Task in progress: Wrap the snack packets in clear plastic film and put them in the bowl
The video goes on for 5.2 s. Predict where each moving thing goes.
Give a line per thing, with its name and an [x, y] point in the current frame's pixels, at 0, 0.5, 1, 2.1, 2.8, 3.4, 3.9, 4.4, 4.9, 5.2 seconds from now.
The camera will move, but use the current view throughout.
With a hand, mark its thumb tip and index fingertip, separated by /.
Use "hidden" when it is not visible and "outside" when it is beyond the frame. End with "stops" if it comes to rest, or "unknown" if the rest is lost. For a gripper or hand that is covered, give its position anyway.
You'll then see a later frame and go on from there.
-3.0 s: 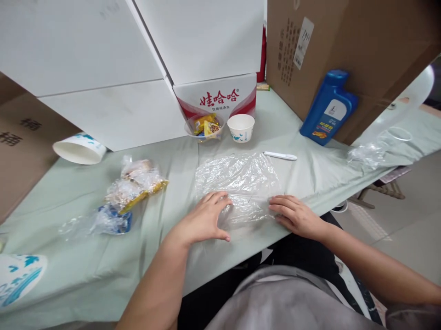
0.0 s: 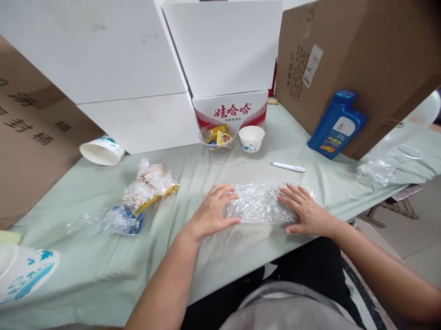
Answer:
clear plastic film sheet: [259, 203] [263, 199] [258, 201] [264, 202] [249, 198] [244, 195] [242, 196] [245, 199] [248, 204] [248, 204]
left hand: [241, 219]/[240, 199] [234, 224]/[234, 216] [222, 202]/[222, 204] [237, 206]/[240, 200] [264, 241]/[264, 214] [261, 240]/[262, 213] [248, 229]/[254, 213] [231, 204]/[240, 203] [244, 210]/[244, 207] [238, 210]/[248, 211]
right hand: [285, 231]/[276, 197] [305, 213]/[298, 211] [298, 197]/[293, 197] [291, 199]/[295, 202] [254, 175]/[251, 182] [245, 191]/[238, 190] [243, 200]/[235, 194] [252, 198]/[247, 193] [255, 230]/[249, 226] [256, 223]/[249, 224]

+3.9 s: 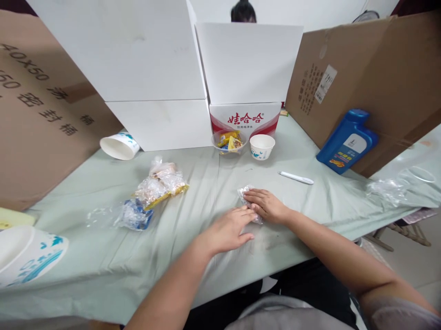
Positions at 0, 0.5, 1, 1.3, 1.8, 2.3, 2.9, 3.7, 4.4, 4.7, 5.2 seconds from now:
clear plastic film sheet: [249, 202] [253, 206] [255, 211] [255, 210] [250, 205] [254, 203] [253, 164] hidden hidden hidden hidden
clear plastic film sheet: [173, 182] [173, 182] [173, 182] [173, 182] [173, 182] [173, 182] [173, 182] [171, 182] [245, 191] stops
yellow snack packet: [176, 187] [176, 187] [176, 187] [176, 187] [176, 187] [176, 187] [176, 187] [173, 188] [247, 194] stops
white pen-shaped cutter: [296, 178] [296, 178] [296, 178] [296, 178] [296, 178] [296, 178] [296, 178] [296, 178] [296, 178] [291, 177] [258, 194]
left hand: [254, 236]/[260, 221] [238, 209]/[247, 209] [250, 216]/[251, 214] [245, 216]/[254, 218] [238, 209]/[248, 210] [244, 214]/[251, 212] [237, 210]/[240, 209] [239, 213]/[243, 197] [238, 203]/[247, 193] [238, 203]/[247, 196] [240, 204]/[236, 180]
right hand: [251, 206]/[242, 199] [261, 205]/[255, 199] [261, 238]/[255, 233] [263, 231]/[256, 231] [251, 196]/[252, 196] [258, 194]/[254, 190] [263, 168]/[255, 167] [180, 202]/[166, 181] [263, 191]/[246, 192] [288, 179]/[284, 174] [265, 197]/[252, 195]

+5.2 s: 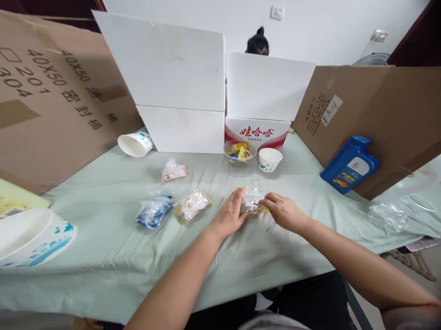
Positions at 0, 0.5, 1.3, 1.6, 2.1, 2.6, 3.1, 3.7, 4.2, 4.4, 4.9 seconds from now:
clear plastic film sheet: [253, 201] [265, 198] [259, 202] [255, 198] [255, 218] [263, 213] [259, 213] [253, 211] [265, 222] [265, 218] [266, 216]
yellow snack packet: [254, 205] [255, 205] [252, 203] [252, 203] [251, 207] [244, 144] [238, 147] [244, 147] stops
white pen-shaped cutter: [266, 204] [297, 199] [306, 202] [309, 203] stops
left hand: [245, 212]/[245, 188] [238, 201]/[240, 193] [236, 202]/[237, 192] [234, 208]/[238, 210] [236, 218]/[238, 214] [236, 230]/[236, 222] [236, 225]/[235, 220] [237, 252]/[239, 234] [237, 240]/[234, 238] [238, 213]/[235, 209] [238, 203]/[238, 197]
right hand: [271, 207]/[258, 204] [289, 196]/[285, 193] [266, 200]/[262, 194] [276, 211]/[272, 213] [257, 213]/[252, 202] [245, 146]/[238, 145] [240, 159]/[233, 153] [290, 254]/[281, 236] [306, 231]/[303, 232] [299, 214]/[297, 214] [296, 206]/[294, 203]

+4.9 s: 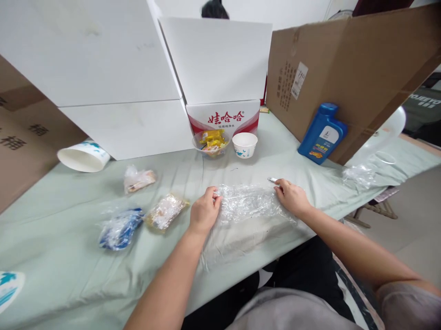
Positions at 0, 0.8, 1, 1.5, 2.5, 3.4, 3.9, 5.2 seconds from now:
clear plastic film sheet: [249, 204] [259, 199] [249, 200] [248, 201] [251, 206] [249, 205] [253, 203] [252, 201]
left hand: [219, 198]/[217, 191] [243, 219]/[242, 199] [242, 219]/[241, 198] [237, 233]/[235, 215] [214, 207]/[216, 209] [226, 201]/[227, 201] [230, 209]/[233, 201] [246, 231]/[255, 218]
right hand: [277, 187]/[276, 184] [277, 176]/[276, 173] [253, 204]/[249, 189] [276, 237]/[265, 203] [290, 202]/[284, 201] [268, 205]/[265, 195] [278, 227]/[275, 203] [243, 188]/[244, 186]

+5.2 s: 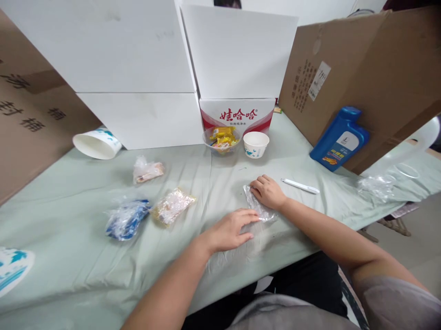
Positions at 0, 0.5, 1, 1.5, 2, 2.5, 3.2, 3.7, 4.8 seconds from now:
clear plastic film sheet: [260, 204] [260, 204] [260, 207] [256, 199] [252, 197] [253, 198] hidden hidden hidden
clear plastic film sheet: [173, 205] [173, 205] [173, 205] [173, 205] [173, 205] [173, 205] [173, 205] [173, 205] [253, 188]
yellow snack packet: [173, 207] [173, 207] [173, 207] [173, 207] [173, 207] [173, 207] [173, 207] [173, 207] [253, 189]
white pen-shaped cutter: [300, 186] [300, 186] [300, 186] [300, 186] [300, 186] [300, 186] [300, 186] [300, 186] [275, 183]
left hand: [252, 234]/[262, 222] [255, 238]/[259, 228] [248, 222]/[257, 223] [241, 218]/[253, 198] [248, 219]/[259, 208] [249, 217]/[257, 209] [249, 218]/[254, 212] [253, 222]/[255, 222] [246, 214]/[256, 201]
right hand: [251, 189]/[251, 187] [260, 181]/[260, 177] [267, 233]/[260, 231] [257, 190]/[255, 191] [253, 189]/[254, 189] [257, 204]/[252, 202] [240, 146]/[253, 152] [191, 212]/[172, 195] [279, 185]/[272, 181]

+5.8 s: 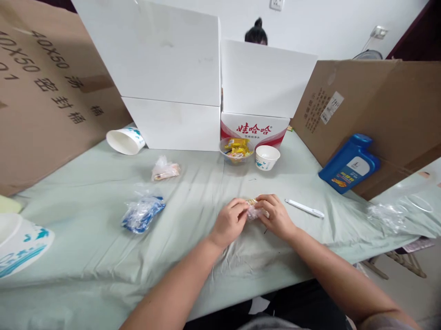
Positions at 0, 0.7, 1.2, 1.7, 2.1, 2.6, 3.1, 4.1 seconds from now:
clear plastic film sheet: [254, 210] [262, 206] [253, 212] [256, 224] [260, 222] [259, 217] [260, 216] [256, 221]
yellow snack packet: [253, 205] [254, 207] [253, 209] [257, 210] [256, 208] [266, 166] [223, 142] [227, 145]
left hand: [245, 211]/[251, 208] [235, 203]/[238, 193] [249, 221]/[253, 223] [248, 238]/[243, 245] [241, 234]/[248, 198] [243, 249]/[244, 207] [244, 249]/[243, 212] [238, 242]/[238, 220]
right hand: [257, 211]/[254, 209] [285, 200]/[282, 197] [262, 222]/[251, 204] [285, 218]/[286, 204] [258, 233]/[247, 225] [265, 171]/[268, 166] [226, 145]/[222, 134] [293, 251]/[285, 244]

